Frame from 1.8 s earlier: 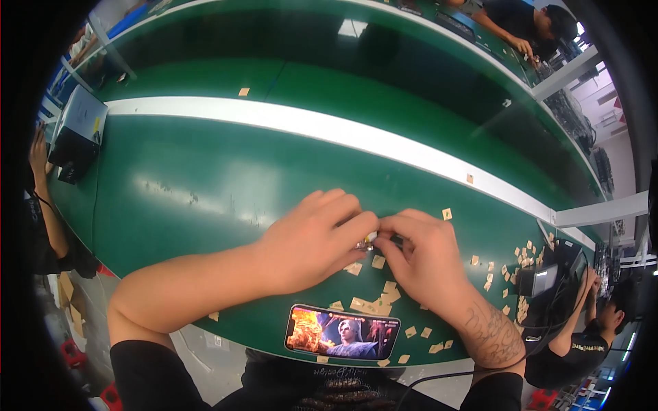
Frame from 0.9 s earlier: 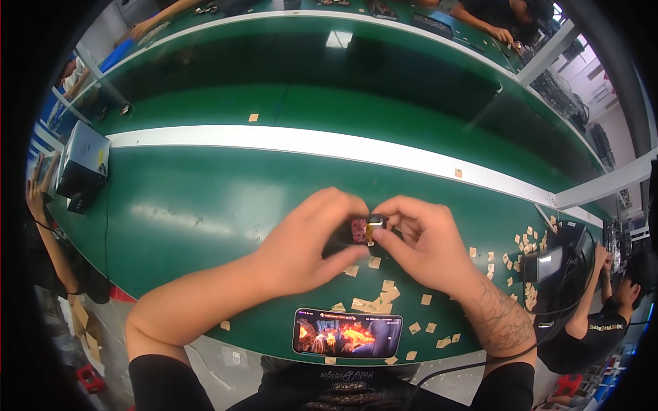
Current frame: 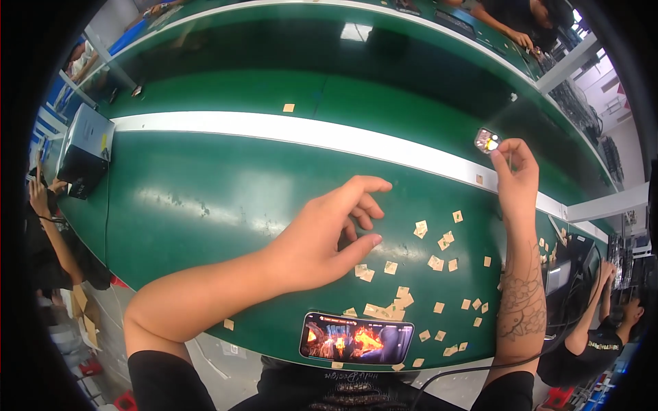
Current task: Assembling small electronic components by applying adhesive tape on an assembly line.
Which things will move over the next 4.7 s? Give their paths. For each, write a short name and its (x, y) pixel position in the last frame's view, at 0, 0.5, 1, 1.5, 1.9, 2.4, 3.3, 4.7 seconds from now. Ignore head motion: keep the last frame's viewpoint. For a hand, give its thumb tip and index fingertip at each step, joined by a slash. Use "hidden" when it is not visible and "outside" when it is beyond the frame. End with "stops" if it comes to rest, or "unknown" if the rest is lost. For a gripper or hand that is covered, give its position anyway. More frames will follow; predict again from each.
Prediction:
small black electronic module with battery: (486, 141) (491, 140) (554, 166) stops
small black electronic module with battery: (137, 91) (137, 91) (137, 91) (137, 91) (137, 91) (137, 91) (137, 91) (397, 223)
metal tweezers: hidden hidden hidden (453, 179) (407, 215) (390, 231) (410, 204) (413, 212)
left hand: (370, 240)/(388, 188) (368, 238)/(388, 189) (365, 238)/(390, 192) (363, 237)/(389, 196) (360, 227)/(378, 188) (365, 234)/(381, 225) (315, 163)/(328, 132) (351, 233)/(349, 197)
right hand: (491, 151)/(495, 151) (498, 151)/(517, 131) (459, 186)/(466, 159) (439, 187)/(428, 175) (410, 218)/(402, 202) (394, 237)/(387, 224) (411, 212)/(406, 202) (407, 218)/(406, 207)

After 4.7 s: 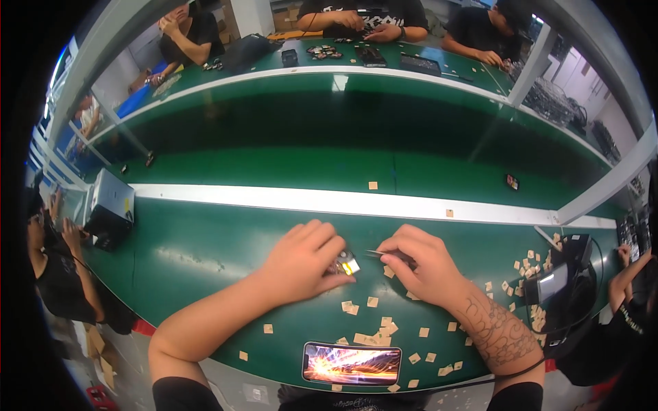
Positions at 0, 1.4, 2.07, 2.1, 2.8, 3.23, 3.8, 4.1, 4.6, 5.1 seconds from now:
small black electronic module with battery: (343, 264) (314, 271) (327, 276) (327, 277) (342, 280) (341, 280) (332, 281) (333, 281) stops
metal tweezers: (389, 255) (375, 277) (394, 284) (394, 286) (425, 239) (394, 279) (387, 288) (393, 280) (395, 281) (391, 284)
left hand: (343, 278)/(336, 249) (351, 293)/(345, 265) (345, 304)/(352, 276) (345, 304)/(352, 276) (350, 309)/(358, 288) (350, 310)/(355, 294) (351, 306)/(354, 292) (353, 303)/(355, 285) (356, 302)/(357, 281) (358, 302)/(357, 280)
right hand: (384, 260)/(382, 252) (375, 281)/(377, 274) (393, 290)/(392, 282) (396, 290)/(395, 283) (407, 245)/(419, 245) (376, 290)/(373, 280) (373, 292)/(366, 278) (373, 291)/(367, 274) stops

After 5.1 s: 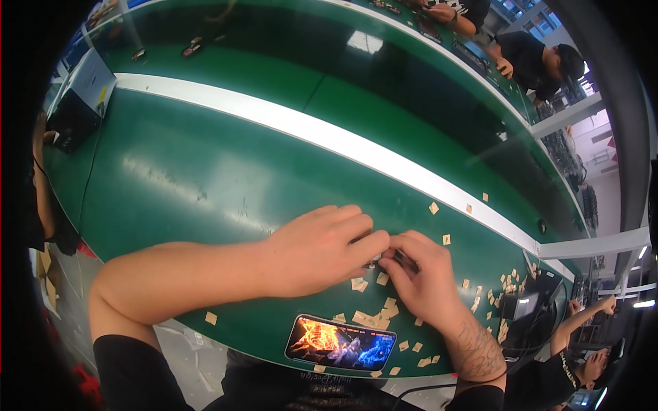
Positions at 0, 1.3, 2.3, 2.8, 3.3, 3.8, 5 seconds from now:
small black electronic module with battery: (376, 257) (348, 97) (389, 103) stops
small black electronic module with battery: (192, 47) (192, 47) (199, 44) (402, 249) (393, 245) (386, 249) (392, 253)
metal tweezers: (404, 262) (410, 234) (406, 230) (444, 220) (383, 264) (392, 261) (406, 257)
left hand: (363, 273)/(373, 248) (306, 103)/(320, 84) (210, 46)/(206, 31) (351, 266)/(394, 220) (350, 268)/(393, 224) (351, 272)/(373, 240) (346, 277)/(367, 262)
right hand: (383, 259)/(381, 246) (393, 241)/(398, 227) (393, 235)/(399, 219) (431, 217)/(427, 208) (386, 271)/(388, 261) (390, 262)/(390, 255) (383, 260)/(382, 241)

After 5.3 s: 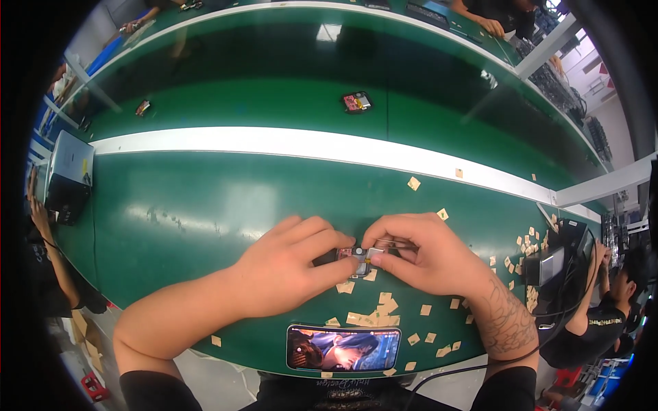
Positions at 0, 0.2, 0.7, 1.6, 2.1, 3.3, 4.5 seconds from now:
small black electronic module with battery: (356, 261) (353, 262) (345, 263) (346, 259) (345, 260) (345, 254) (360, 246)
metal tweezers: (400, 246) (405, 241) (385, 258) (386, 255) (381, 255) (394, 232) (389, 243)
left hand: (333, 279)/(349, 264) (329, 278)/(346, 266) (333, 280)/(347, 257) (334, 281)/(344, 262) (334, 277)/(344, 255) (332, 275)/(351, 259) (340, 253)/(349, 219)
right hand: (374, 259)/(366, 244) (381, 260)/(370, 242) (366, 265)/(361, 247) (371, 264)/(367, 249) (364, 263)/(360, 245) (376, 236)/(373, 218) (362, 246)/(362, 229)

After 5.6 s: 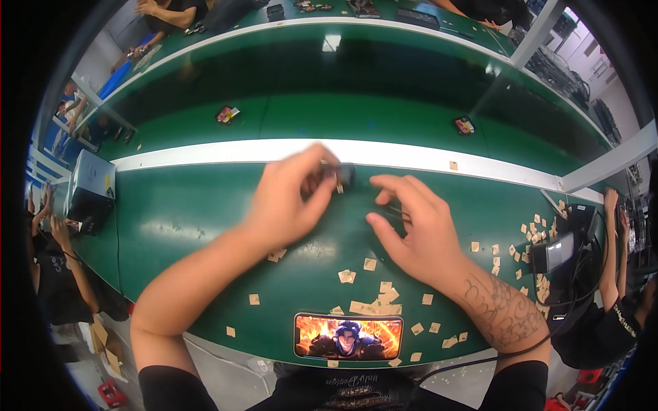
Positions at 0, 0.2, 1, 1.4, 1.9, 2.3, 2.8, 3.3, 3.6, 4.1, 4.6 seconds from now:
small black electronic module with battery: (339, 176) (332, 120) (356, 123) stops
small black electronic module with battery: (227, 114) (227, 114) (248, 107) (353, 212) (334, 222) (333, 229) (332, 224) (350, 240) (350, 243) stops
metal tweezers: (397, 212) (400, 202) (397, 202) (408, 189) (360, 225) (366, 231) (401, 205) (392, 234) (393, 232) (384, 245) (392, 240)
left hand: (330, 178)/(334, 165) (325, 125)/(329, 109) (251, 112)/(258, 93) (352, 222)/(369, 189) (330, 247)/(358, 198) (337, 250)/(366, 204) (332, 246)/(353, 195) (342, 263)/(364, 224) (342, 267)/(360, 248) (341, 263)/(356, 248) (343, 265)/(354, 241)
right hand: (375, 221)/(376, 190) (384, 209)/(387, 174) (385, 208)/(387, 182) (398, 193)/(395, 186) (374, 247)/(356, 232) (378, 238)/(369, 229) (397, 206)/(392, 204) (371, 242)/(366, 221) (379, 241)/(372, 227) (377, 249)/(366, 232) (372, 248)/(368, 234)

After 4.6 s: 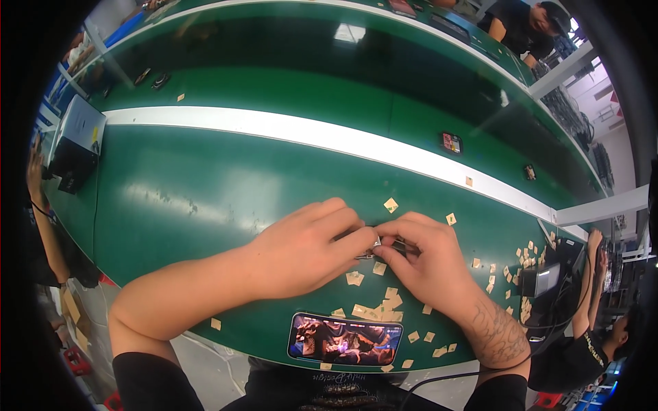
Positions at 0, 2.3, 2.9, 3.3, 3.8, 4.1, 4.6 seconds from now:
small black electronic module with battery: (366, 247) (350, 81) (368, 91) stops
small black electronic module with battery: (160, 80) (160, 80) (160, 80) (185, 74) (216, 68) (398, 167) (374, 245)
metal tweezers: (403, 246) (411, 192) (415, 191) (413, 193) (419, 186) (424, 186) (418, 211)
left hand: (348, 263)/(366, 241) (327, 84)/(329, 67) (257, 73)/(247, 57) (251, 70)/(237, 55) (216, 69)/(212, 54) (332, 132)/(350, 125) (358, 265)/(368, 236)
right hand: (381, 251)/(379, 235) (417, 199)/(411, 186) (418, 197)/(411, 187) (416, 197)/(409, 187) (415, 190)/(411, 182) (421, 189)/(415, 181) (412, 212)/(403, 201)

